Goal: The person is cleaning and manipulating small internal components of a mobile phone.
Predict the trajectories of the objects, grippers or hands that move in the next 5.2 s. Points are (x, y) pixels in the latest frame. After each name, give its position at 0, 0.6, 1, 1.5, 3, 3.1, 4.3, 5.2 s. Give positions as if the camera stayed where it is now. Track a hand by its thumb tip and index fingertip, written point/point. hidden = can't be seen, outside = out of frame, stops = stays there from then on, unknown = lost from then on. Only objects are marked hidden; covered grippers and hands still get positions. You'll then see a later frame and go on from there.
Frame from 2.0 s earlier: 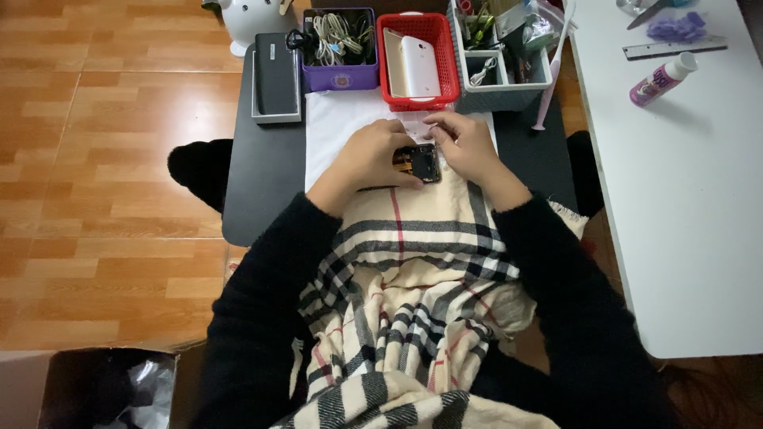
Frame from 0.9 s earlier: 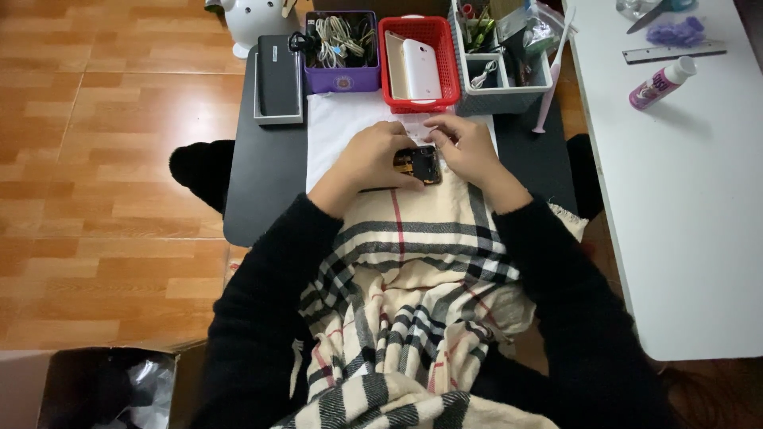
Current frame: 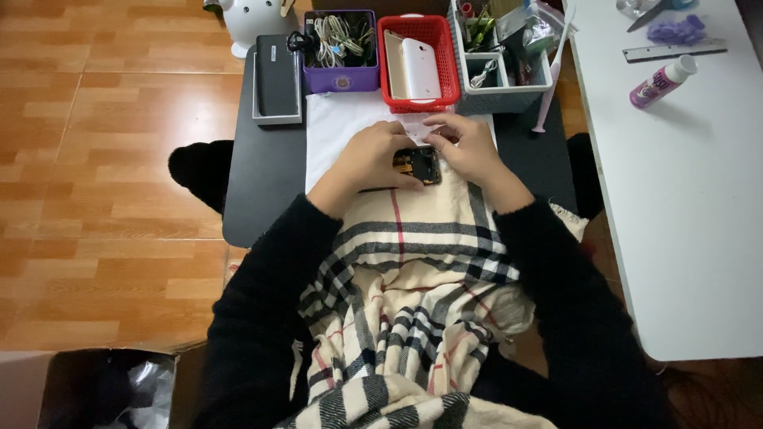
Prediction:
right hand: (426, 133)/(421, 116) (424, 143)/(427, 131) (424, 132)/(433, 124) (418, 142)/(425, 139) (416, 146)/(405, 150) (414, 149)/(401, 151) (406, 153)/(410, 148) (407, 150)/(409, 139)

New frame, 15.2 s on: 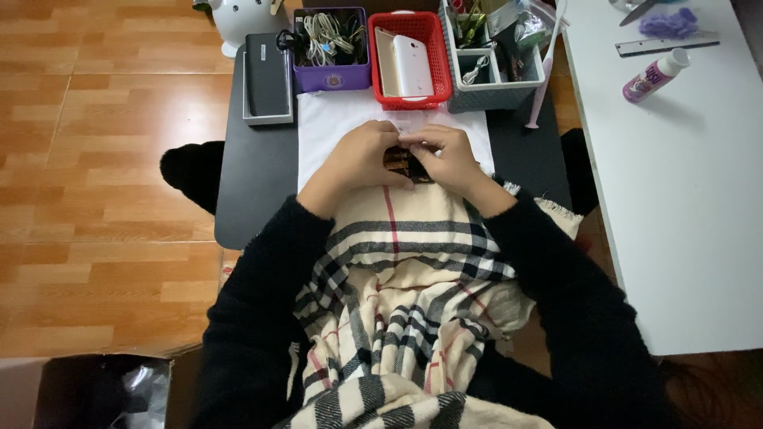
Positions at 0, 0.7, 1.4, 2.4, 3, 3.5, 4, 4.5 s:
left hand: (408, 187)/(400, 151) (409, 189)/(403, 150) (411, 189)/(402, 150) (410, 188)/(402, 150) (410, 190)/(400, 151) (410, 179)/(402, 149) (405, 172)/(396, 148) (404, 170)/(396, 151)

